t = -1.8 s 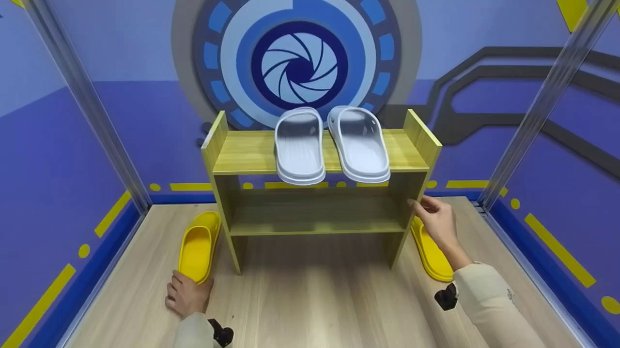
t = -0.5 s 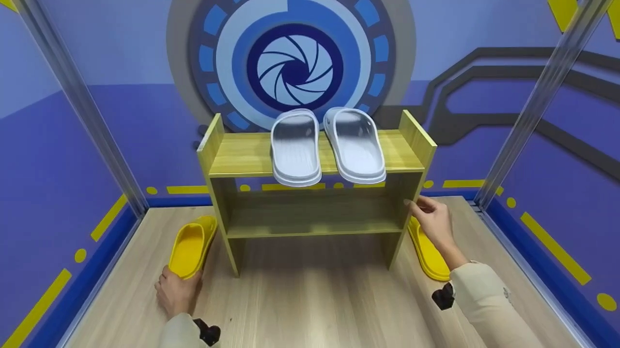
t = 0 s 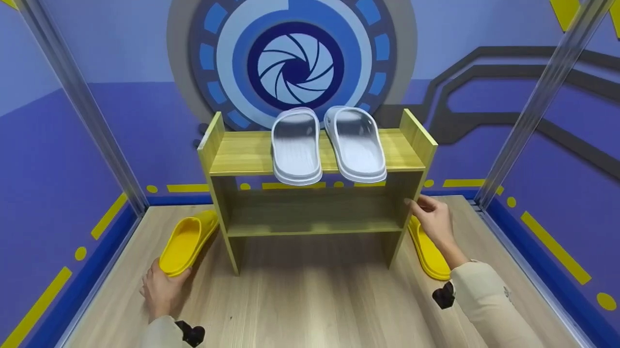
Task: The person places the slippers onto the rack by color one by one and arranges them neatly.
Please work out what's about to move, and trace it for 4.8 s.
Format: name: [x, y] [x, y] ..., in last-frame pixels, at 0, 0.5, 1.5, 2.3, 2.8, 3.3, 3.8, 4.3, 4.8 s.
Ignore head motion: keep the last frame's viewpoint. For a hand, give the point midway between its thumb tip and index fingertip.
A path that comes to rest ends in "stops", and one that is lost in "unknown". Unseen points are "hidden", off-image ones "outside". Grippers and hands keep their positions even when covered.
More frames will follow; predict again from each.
yellow slipper: [188, 244] [180, 244] [167, 259] [180, 282] [214, 276] [244, 263] [262, 242] [264, 233] [268, 227]
left hand: [179, 267] [167, 268] [140, 274] [142, 289] [177, 278] [204, 266] [224, 250] [231, 247] [241, 248]

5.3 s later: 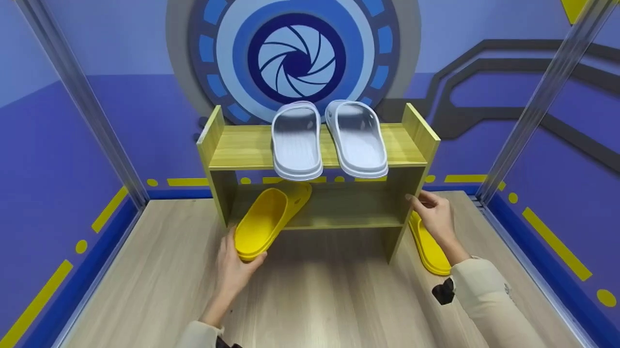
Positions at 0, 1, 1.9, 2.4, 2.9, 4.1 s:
yellow slipper: [271, 217] [281, 214] [288, 208] stops
left hand: [255, 243] [281, 241] [290, 232] [268, 218] [212, 194] [226, 200]

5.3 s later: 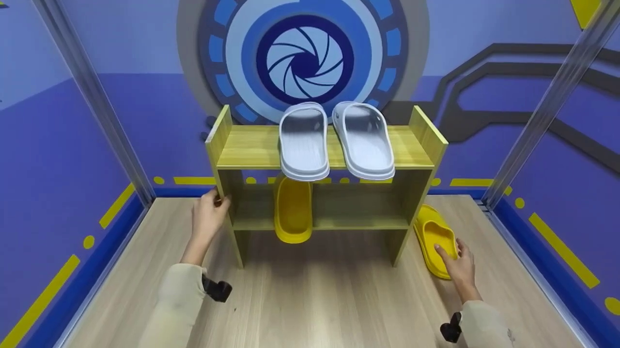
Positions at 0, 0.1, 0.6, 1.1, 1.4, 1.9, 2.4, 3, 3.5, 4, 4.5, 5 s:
yellow slipper: [436, 241] [436, 241] [437, 240] [438, 238] [437, 238] [437, 238] [440, 236] [441, 236] [449, 236] [453, 241] [458, 250] [456, 267]
right hand: [452, 245] [451, 248] [448, 258] [447, 262] [447, 262] [448, 260] [450, 256] [454, 253] [469, 249] [478, 247] [485, 251] [483, 260]

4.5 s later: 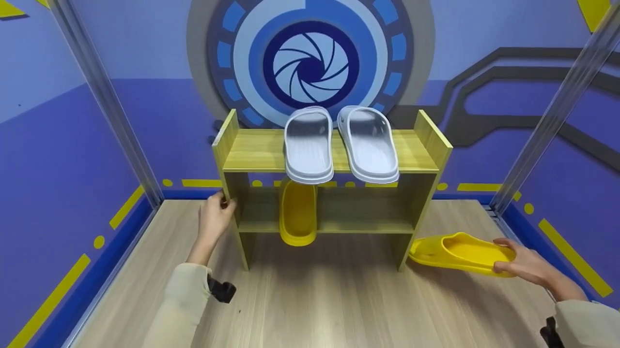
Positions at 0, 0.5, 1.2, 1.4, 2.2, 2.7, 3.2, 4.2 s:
yellow slipper: [461, 254] [459, 271] [416, 272] [405, 268] [387, 228] [383, 222] [376, 216] [354, 211]
right hand: [492, 257] [490, 266] [449, 268] [440, 264] [424, 244] [414, 244] [398, 237] [368, 236]

